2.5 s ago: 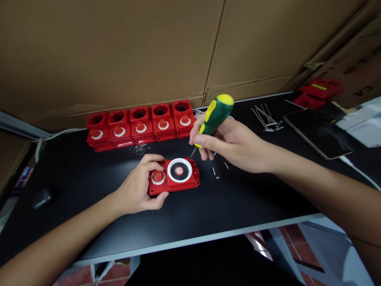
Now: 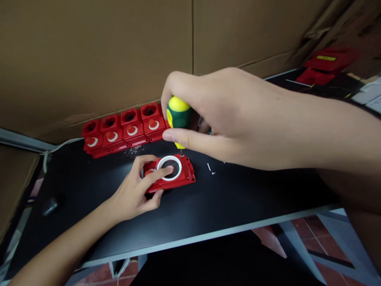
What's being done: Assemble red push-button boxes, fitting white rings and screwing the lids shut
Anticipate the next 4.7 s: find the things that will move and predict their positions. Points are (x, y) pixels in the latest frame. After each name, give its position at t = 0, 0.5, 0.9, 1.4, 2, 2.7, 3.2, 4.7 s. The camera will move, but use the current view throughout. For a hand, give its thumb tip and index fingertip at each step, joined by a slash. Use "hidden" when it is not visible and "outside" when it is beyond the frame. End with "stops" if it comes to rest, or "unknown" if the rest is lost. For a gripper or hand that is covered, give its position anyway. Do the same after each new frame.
green and yellow screwdriver: (179, 121) (181, 116) (180, 124) (170, 123) (166, 124) (179, 121) (170, 129) (172, 125)
small silver screw: (182, 156) (181, 156) (182, 156) (179, 156) (175, 157) (172, 158) (167, 159) (168, 157)
left hand: (157, 185)/(171, 168) (157, 184)/(172, 169) (159, 185)/(171, 172) (158, 185)/(171, 171) (158, 187)/(168, 169) (161, 186)/(170, 170) (160, 185)/(169, 172) (163, 187)/(164, 175)
right hand: (166, 138)/(171, 120) (175, 128)/(163, 113) (171, 137)/(165, 122) (147, 130)/(168, 119) (173, 122)/(139, 120) (154, 127)/(176, 115) (174, 135)/(154, 129) (169, 134)/(164, 120)

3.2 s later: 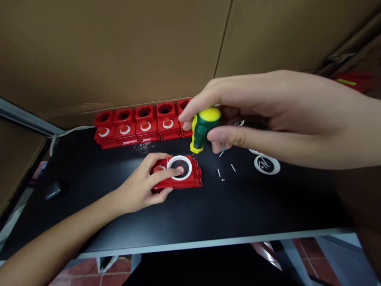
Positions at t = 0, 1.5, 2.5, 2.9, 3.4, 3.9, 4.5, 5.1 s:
green and yellow screwdriver: (203, 128) (203, 124) (205, 126) (206, 118) (205, 121) (208, 124) (209, 131) (214, 127)
left hand: (168, 183)/(179, 172) (170, 185)/(174, 173) (166, 184)/(171, 179) stops
right hand: (209, 134)/(183, 125) (201, 132)/(193, 118) (198, 132)/(201, 117) (199, 129)/(199, 109) (214, 126)/(193, 117) (185, 130)/(210, 108) (216, 132)/(195, 134) (188, 139)/(202, 120)

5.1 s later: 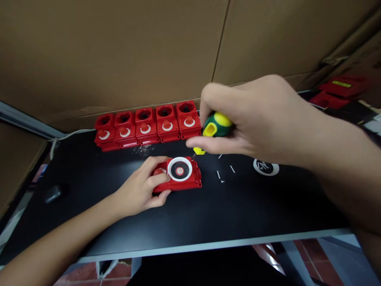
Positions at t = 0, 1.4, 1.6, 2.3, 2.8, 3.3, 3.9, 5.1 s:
green and yellow screwdriver: (213, 130) (207, 131) (205, 130) (205, 130) (205, 132) (201, 129) (202, 128) (204, 137)
small silver screw: (193, 159) (194, 160) (194, 160) (194, 160) (196, 161) (196, 161) (197, 162) (200, 164)
right hand: (187, 142)/(201, 124) (211, 140)/(189, 131) (213, 136)/(189, 134) (182, 145)/(200, 122) (207, 145)/(193, 135) (178, 140)/(211, 121) (208, 132)/(184, 126) (202, 152)/(188, 143)

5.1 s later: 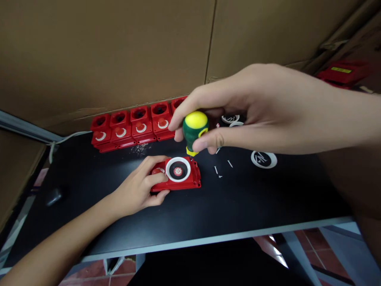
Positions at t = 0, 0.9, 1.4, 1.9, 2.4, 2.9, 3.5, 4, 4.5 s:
green and yellow screwdriver: (195, 132) (192, 125) (189, 123) (287, 99) (244, 148) (238, 158) (234, 157) (231, 165) (239, 175)
red push-button box with white ring: (175, 174) (175, 174) (175, 174) (174, 175) (173, 170) (174, 169) (179, 166) (182, 164) (183, 163)
small silver screw: (191, 160) (192, 159) (187, 167) hidden hidden hidden hidden hidden hidden
small silver screw: (230, 164) (230, 164) (230, 164) (230, 164) (230, 164) hidden hidden (201, 169) (204, 168)
left hand: (168, 187)/(171, 181) (168, 186)/(171, 180) (167, 187)/(168, 182) (167, 186)/(165, 179) (165, 181)/(162, 170) (163, 186)/(161, 170) (169, 181)/(167, 161) (168, 181)/(168, 171) (169, 181)/(169, 173)
right hand: (193, 148)/(179, 139) (175, 140)/(195, 120) (170, 133)/(186, 113) (308, 45)/(291, 55) (228, 158)/(242, 154) (231, 166)/(233, 165) (222, 160)/(216, 160) (208, 167)/(212, 167) (213, 170)/(216, 174)

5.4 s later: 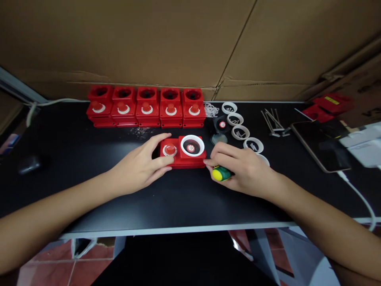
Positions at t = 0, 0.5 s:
green and yellow screwdriver: (222, 173) (292, 129)
right hand: (212, 168)/(209, 165) (291, 139)/(263, 127)

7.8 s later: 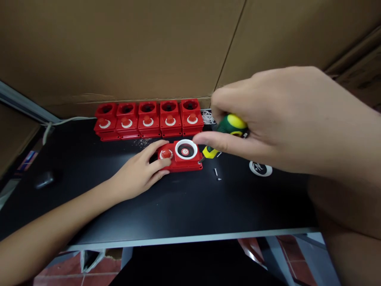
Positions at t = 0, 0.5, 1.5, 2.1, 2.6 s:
green and yellow screwdriver: (225, 133) (224, 138) (227, 135) (220, 142) (230, 135)
right hand: (190, 136)/(227, 126) (239, 141)/(218, 136) (239, 141)/(215, 134) (194, 142)/(215, 136) (232, 156)/(207, 129)

